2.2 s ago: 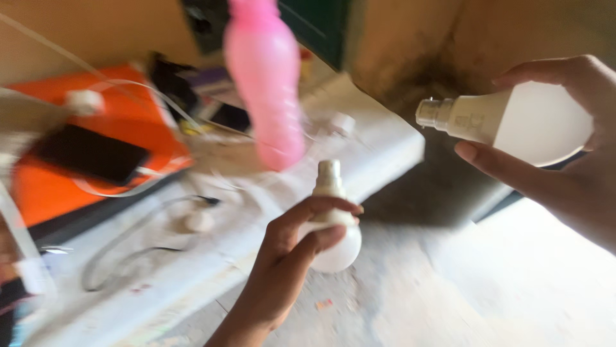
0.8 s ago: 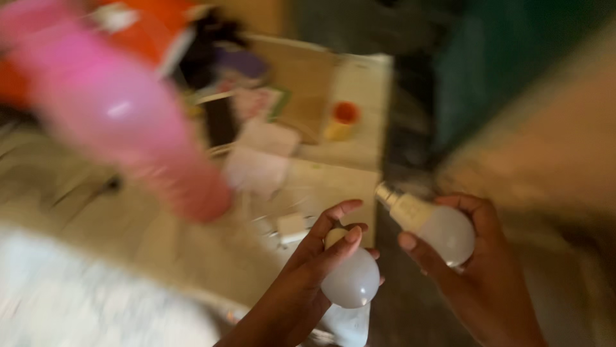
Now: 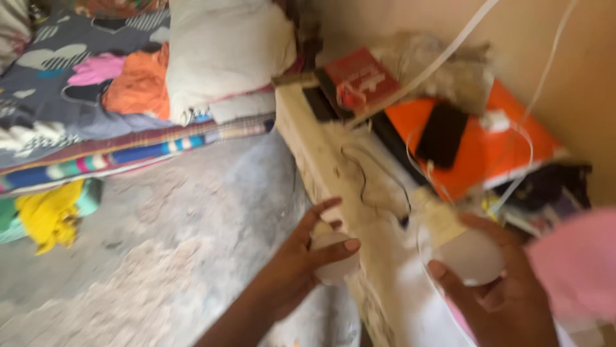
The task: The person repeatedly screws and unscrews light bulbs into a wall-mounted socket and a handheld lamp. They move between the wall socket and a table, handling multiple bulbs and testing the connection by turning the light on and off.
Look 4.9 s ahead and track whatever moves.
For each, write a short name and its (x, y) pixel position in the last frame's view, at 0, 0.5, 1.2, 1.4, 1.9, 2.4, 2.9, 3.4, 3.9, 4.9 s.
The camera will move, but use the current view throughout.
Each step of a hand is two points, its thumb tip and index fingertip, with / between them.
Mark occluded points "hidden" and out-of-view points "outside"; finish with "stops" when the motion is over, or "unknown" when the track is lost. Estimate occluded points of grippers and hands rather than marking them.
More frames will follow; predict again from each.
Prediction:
small white LED bulb: (332, 254) (373, 101) (408, 58) (426, 66) (427, 57) (435, 59) stops
larger white LED bulb: (462, 243) (503, 56) (499, 81) (480, 82) (479, 77) (486, 90) (489, 85) (491, 87) (482, 104) (490, 97)
left hand: (355, 241)/(338, 198) (378, 86)/(384, 83) (419, 69)/(423, 59) (425, 82)/(443, 70) (431, 69)/(445, 51) (442, 62)/(452, 54) (440, 63)/(450, 55) (442, 62)/(451, 53) (440, 61)/(446, 42) (446, 60)/(447, 44)
right hand: (438, 270)/(464, 221) (486, 108)/(528, 71) (474, 121)/(504, 105) (459, 113)/(486, 104) (460, 107)/(486, 98) (472, 122)/(487, 110) (475, 117)/(492, 105) (485, 122)/(499, 101) (473, 134)/(504, 120) (480, 122)/(522, 118)

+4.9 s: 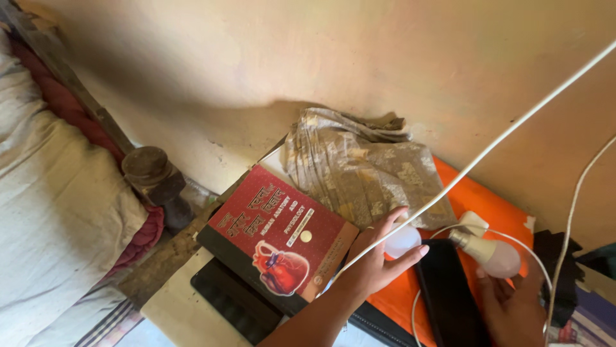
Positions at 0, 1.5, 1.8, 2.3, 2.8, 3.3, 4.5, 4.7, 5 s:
small white LED bulb: (401, 238) (388, 230) (393, 232) (423, 248) (430, 254) (438, 240) (446, 237) (440, 244) (430, 242)
larger white LED bulb: (489, 254) (472, 259) (482, 258) (492, 269) stops
left hand: (427, 252)/(407, 207) (405, 246)/(395, 222) (406, 259)/(383, 204) (405, 278)/(427, 224) (405, 286)/(426, 225) (449, 254)/(448, 212) (454, 266)/(459, 235) (442, 277)/(446, 240) (427, 260)/(427, 236)
right hand: (480, 273)/(523, 250) (463, 258)/(478, 239) (480, 249)/(482, 233) (460, 250)/(456, 231) (485, 270)/(473, 242) (465, 258)/(467, 229) (456, 259)/(454, 229) (451, 261)/(454, 231) (450, 263)/(454, 230)

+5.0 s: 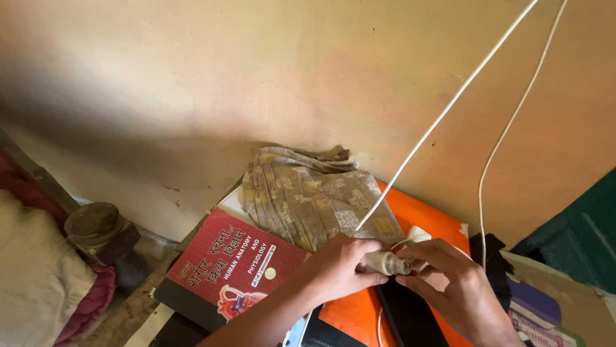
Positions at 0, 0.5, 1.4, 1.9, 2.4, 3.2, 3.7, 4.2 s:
small white LED bulb: (383, 263) (380, 263) (395, 255) (424, 243) (445, 240) (529, 292) outside outside
left hand: (385, 282)/(381, 257) (368, 273)/(369, 243) (378, 269)/(390, 239) (434, 264)/(421, 239) (461, 270)/(462, 216) (555, 332)/(581, 282) outside outside
right hand: (404, 281)/(401, 248) (403, 280)/(402, 251) (414, 268)/(417, 246) (450, 245)/(452, 222) (488, 244)/(488, 222) (595, 305)/(580, 294) outside/(594, 335) outside

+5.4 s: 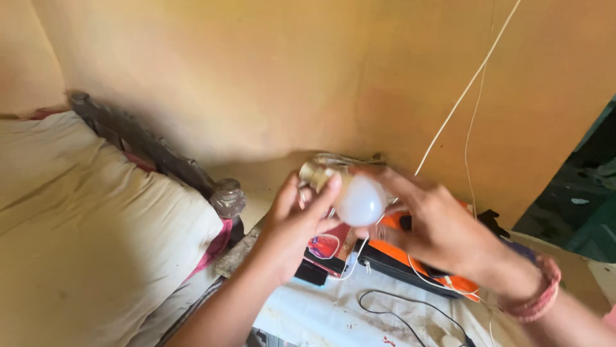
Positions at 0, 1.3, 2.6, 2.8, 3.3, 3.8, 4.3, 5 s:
small white LED bulb: (348, 195) hidden hidden hidden hidden outside outside outside

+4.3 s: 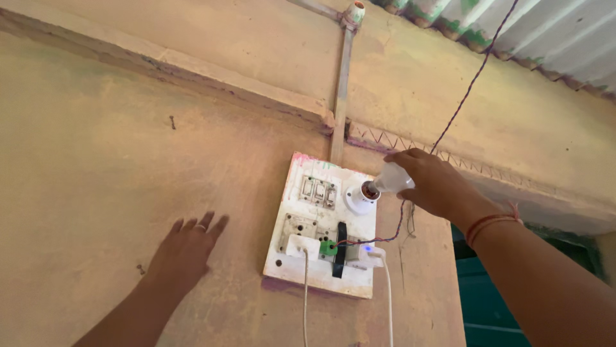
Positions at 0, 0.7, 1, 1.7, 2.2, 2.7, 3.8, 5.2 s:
small white LED bulb: (392, 179) (389, 178) (390, 179) (389, 178) (386, 183) (388, 174) (380, 175) (382, 180)
left hand: (200, 274)/(222, 220) (190, 294)/(227, 230) (190, 295)/(227, 231) (187, 296)/(226, 231) (213, 293)/(232, 221) (217, 293)/(210, 216) (216, 300)/(214, 222) (211, 301)/(210, 225)
right hand: (401, 197)/(388, 160) (398, 198)/(384, 160) (397, 198)/(384, 158) (396, 198)/(386, 160) (395, 200)/(383, 162) (389, 196)/(386, 153) (383, 193)/(378, 154) (384, 200)/(385, 160)

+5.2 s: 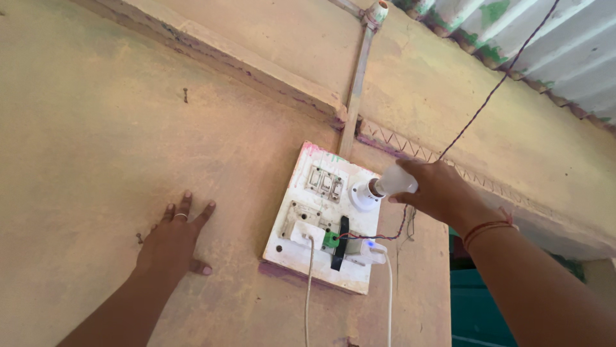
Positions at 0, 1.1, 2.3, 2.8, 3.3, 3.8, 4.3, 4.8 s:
left hand: (204, 279)/(213, 202) (255, 236)/(262, 149) (291, 231)/(312, 135) (310, 202)/(320, 109) (320, 199)/(331, 107) (320, 198)/(334, 107) (315, 184)/(332, 102) (316, 182)/(334, 101)
right hand: (394, 201)/(400, 162) (396, 200)/(399, 160) (397, 197)/(397, 157) (396, 202)/(395, 163) (394, 193)/(386, 153) (397, 196)/(389, 156) stops

